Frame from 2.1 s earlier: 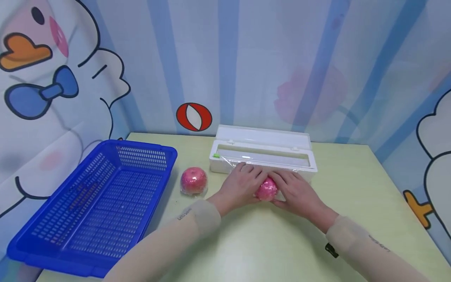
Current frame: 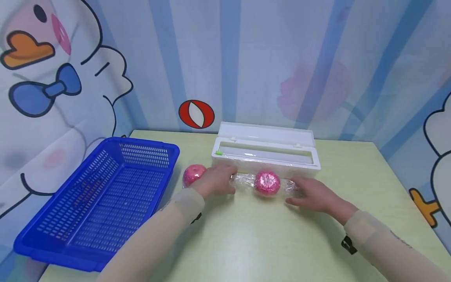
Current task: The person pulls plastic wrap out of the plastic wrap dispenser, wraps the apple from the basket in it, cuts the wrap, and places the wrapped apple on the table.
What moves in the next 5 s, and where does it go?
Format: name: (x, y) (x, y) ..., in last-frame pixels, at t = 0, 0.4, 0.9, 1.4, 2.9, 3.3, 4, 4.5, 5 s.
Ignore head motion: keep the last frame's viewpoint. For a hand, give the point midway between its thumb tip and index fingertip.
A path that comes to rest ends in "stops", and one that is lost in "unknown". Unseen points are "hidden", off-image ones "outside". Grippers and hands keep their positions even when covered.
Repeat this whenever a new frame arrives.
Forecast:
left hand: (233, 181) (233, 181) (226, 162) (220, 152) (219, 150) stops
right hand: (282, 188) (280, 187) (280, 178) (250, 150) (219, 153) (219, 152) (222, 152) (227, 151) (236, 153)

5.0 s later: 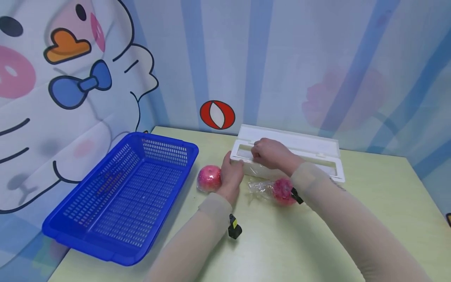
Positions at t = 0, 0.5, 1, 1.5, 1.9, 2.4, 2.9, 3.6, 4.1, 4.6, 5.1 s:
clear plastic wrap sheet: (271, 187) (271, 187) (271, 187) (271, 187) (271, 187) (271, 187) (271, 187) (271, 187) (271, 187) (271, 187) (288, 186)
left hand: (234, 154) (235, 150) (234, 151) (234, 151) (234, 151) (234, 151) (234, 151) (234, 152) (237, 151) (251, 161) (251, 162)
right hand: (255, 159) (262, 161) (266, 163) (280, 166) (291, 168) (304, 170) (310, 172) (332, 179) (310, 174) (310, 177) (310, 179)

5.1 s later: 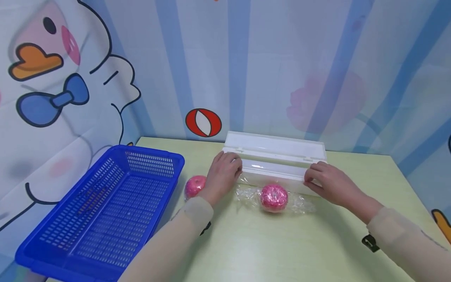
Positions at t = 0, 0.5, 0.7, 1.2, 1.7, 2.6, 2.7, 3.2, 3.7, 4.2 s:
left hand: (240, 168) (241, 173) (242, 176) (241, 184) (240, 188) (272, 190) (271, 190) (274, 192) (269, 194) (268, 189)
right hand: (299, 182) (301, 184) (302, 186) (302, 195) (301, 201) (280, 191) (279, 192) (279, 196) (275, 197) (272, 190)

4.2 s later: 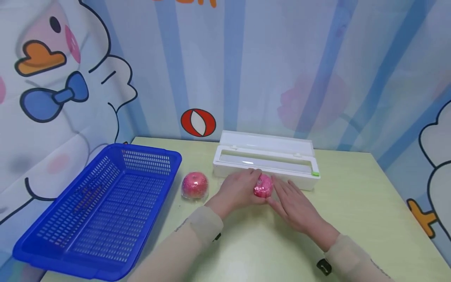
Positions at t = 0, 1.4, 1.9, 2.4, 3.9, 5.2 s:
pink-red apple: (262, 186) (268, 174) (266, 176) (268, 179) (267, 172) (262, 164)
clear plastic wrap sheet: (263, 187) (269, 175) (268, 177) (269, 179) (267, 172) (262, 164)
left hand: (261, 184) (267, 173) (266, 174) (268, 177) (258, 169) (251, 161)
right hand: (265, 185) (276, 167) (272, 168) (266, 173) (267, 169) (260, 162)

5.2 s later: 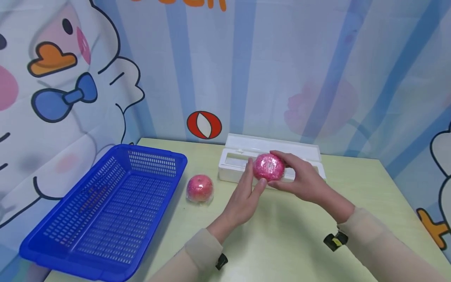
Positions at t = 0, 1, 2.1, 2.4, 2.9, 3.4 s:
pink-red apple: (268, 168) (261, 177) (262, 175) (262, 179) (247, 193) (219, 208)
clear plastic wrap sheet: (268, 168) (261, 177) (262, 175) (262, 179) (247, 193) (219, 208)
left hand: (257, 165) (246, 162) (246, 164) (250, 168) (238, 180) (212, 195)
right hand: (266, 167) (259, 174) (261, 172) (260, 176) (246, 188) (219, 202)

